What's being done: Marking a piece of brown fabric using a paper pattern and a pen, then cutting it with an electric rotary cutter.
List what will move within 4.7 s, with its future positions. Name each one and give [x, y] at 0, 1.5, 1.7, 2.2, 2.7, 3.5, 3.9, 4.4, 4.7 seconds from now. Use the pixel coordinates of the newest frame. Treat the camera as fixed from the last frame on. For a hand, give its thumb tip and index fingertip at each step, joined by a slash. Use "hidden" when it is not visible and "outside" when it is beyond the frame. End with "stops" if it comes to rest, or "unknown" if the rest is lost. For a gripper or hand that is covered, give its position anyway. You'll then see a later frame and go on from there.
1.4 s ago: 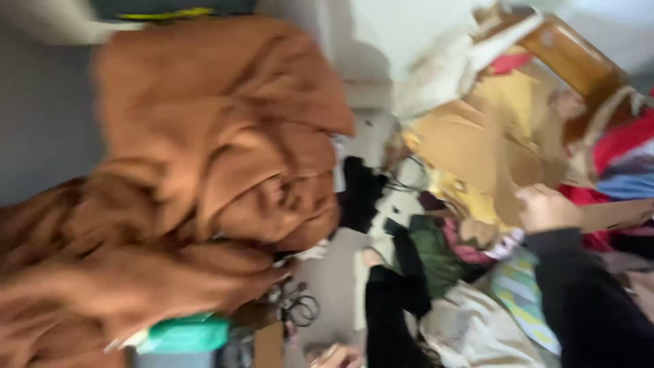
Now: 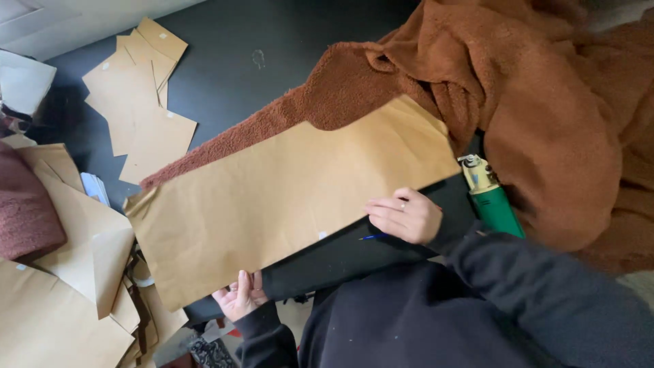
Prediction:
long brown paper pattern: [291, 199] [289, 195] [285, 194] [285, 194] [285, 194] [285, 194] [285, 194] [318, 209] [404, 235]
blue pen: [372, 237] [477, 172] [443, 147] [432, 139] [424, 176] [432, 181] [441, 210] stops
left hand: [247, 273]/[217, 265] [401, 141]/[380, 96] [410, 155]/[405, 108] [415, 164]/[415, 116] [412, 166]/[418, 117] [415, 169]/[417, 116] [403, 188]/[392, 141] [414, 233]/[430, 210] [454, 319]/[472, 305]
right hand: [384, 228]/[374, 223] [448, 181]/[452, 176] [439, 141]/[444, 137] [434, 141]/[436, 130] [421, 162]/[420, 155] [428, 178]/[425, 166] [436, 212]/[437, 191] [461, 199]/[435, 186] [558, 272]/[549, 264]

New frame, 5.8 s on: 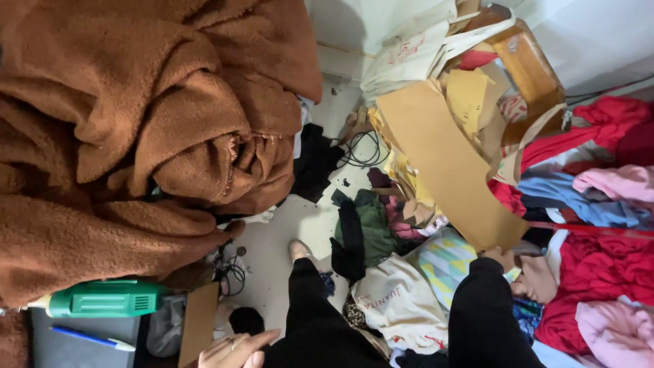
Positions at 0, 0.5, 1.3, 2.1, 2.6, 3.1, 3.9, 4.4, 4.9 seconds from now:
long brown paper pattern: [450, 169] [396, 165] [396, 165] hidden hidden hidden hidden hidden hidden
green electric rotary cutter: [94, 300] [94, 300] [112, 306] [87, 326] [63, 335] [48, 336] [9, 347] [6, 327] outside
left hand: [258, 344]/[271, 328] outside [32, 353]/outside outside outside outside outside outside outside
right hand: [500, 247]/[502, 245] [322, 226]/[323, 212] [104, 332]/[96, 297] [81, 357]/[76, 328] [57, 366]/[53, 341] outside/[42, 344] outside/[5, 354] outside outside

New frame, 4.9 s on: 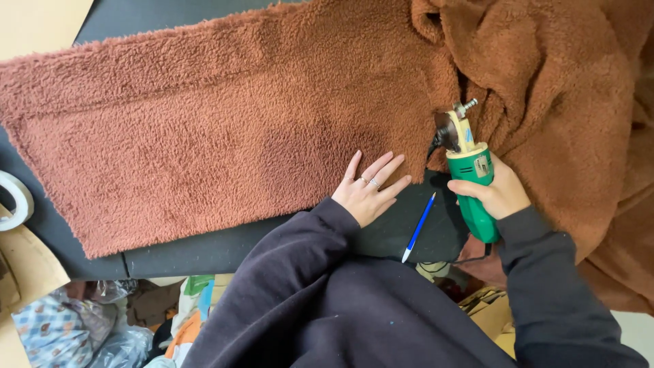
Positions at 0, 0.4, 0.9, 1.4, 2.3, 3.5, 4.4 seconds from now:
green electric rotary cutter: [469, 171] [469, 153] [466, 127] [486, 92] [456, 56] [363, 87] [331, 68]
left hand: [393, 202]/[410, 176] [393, 203]/[411, 177] [394, 202]/[410, 176] [394, 198]/[405, 175] [370, 177]/[381, 158] [269, 129]/[260, 103] [269, 131]/[256, 103]
right hand: [453, 185]/[457, 160] [451, 168]/[456, 146] [446, 140]/[451, 119] [476, 109]/[480, 85] [481, 84]/[469, 47] [376, 122]/[368, 85] [334, 101]/[325, 63]

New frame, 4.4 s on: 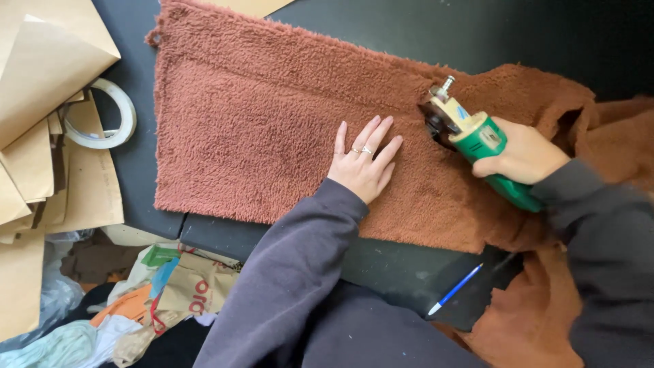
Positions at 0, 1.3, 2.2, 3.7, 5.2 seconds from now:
green electric rotary cutter: [477, 138] [487, 128] [443, 100] [431, 98] [413, 97]
left hand: [392, 162]/[398, 137] [389, 157]/[398, 128] [388, 154]/[399, 129] [299, 116]/[291, 88] [328, 148]/[337, 124]
right hand: [471, 166]/[469, 130] [489, 156]/[489, 121] [466, 133]/[454, 92] [449, 131]/[440, 86] [430, 131]/[425, 89]

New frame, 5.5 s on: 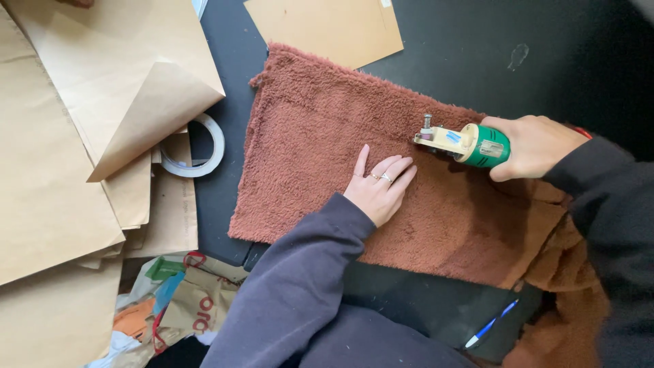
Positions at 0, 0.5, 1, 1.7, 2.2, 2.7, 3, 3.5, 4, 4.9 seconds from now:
green electric rotary cutter: [473, 144] [445, 132] [412, 121] [440, 137] [409, 122] [392, 117] [421, 123] [377, 111] [343, 98] [363, 104]
left hand: [400, 191]/[411, 168] [398, 188]/[410, 166] [392, 186]/[405, 164] [324, 135]/[290, 93] [323, 149]/[273, 104] [323, 151]/[265, 106] [324, 151]/[266, 106] [323, 152]/[264, 105] [320, 155]/[258, 110] [316, 158]/[258, 110]
right hand: [491, 176]/[485, 139] [460, 164]/[455, 125] [426, 152]/[420, 110] [452, 165]/[445, 121] [422, 156]/[416, 113] [406, 150]/[400, 109] [432, 156]/[427, 113] [392, 144]/[386, 102] [357, 132]/[352, 88] [375, 138]/[374, 95]

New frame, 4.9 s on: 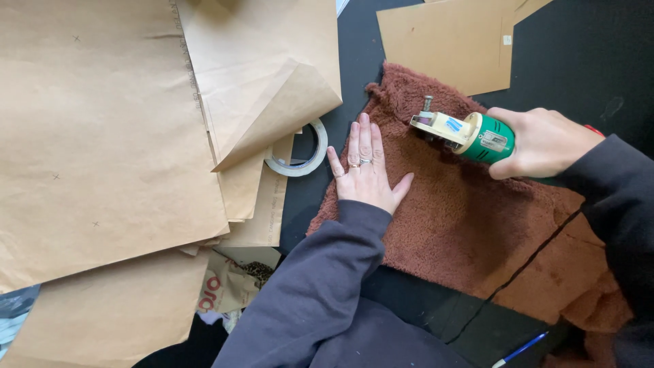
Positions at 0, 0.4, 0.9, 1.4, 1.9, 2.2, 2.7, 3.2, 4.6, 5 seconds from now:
green electric rotary cutter: [476, 136] [450, 123] [419, 107] [421, 114] [425, 125] [457, 169] [474, 185] [484, 174] [488, 246] [526, 314]
brown fleece fabric: [475, 220] [475, 220] [475, 220] [475, 220] [475, 220] [475, 220] [475, 220] [476, 235] [571, 242] [630, 283]
left hand: [410, 177]/[370, 123] [410, 178]/[368, 124] [409, 178]/[371, 125] [409, 180]/[373, 127] [405, 182]/[370, 133] [407, 182]/[371, 130] [395, 184]/[370, 132] [401, 134]/[401, 130] [440, 160]/[461, 125] [542, 126]/[553, 112]
right hand: [488, 173]/[487, 128] [463, 159]/[460, 110] [439, 147]/[436, 99] [439, 155]/[435, 103] [438, 170]/[439, 119] [461, 208]/[456, 159] [479, 231]/[458, 181] [480, 210]/[484, 166] [495, 290]/[474, 229] [513, 361]/[505, 305]

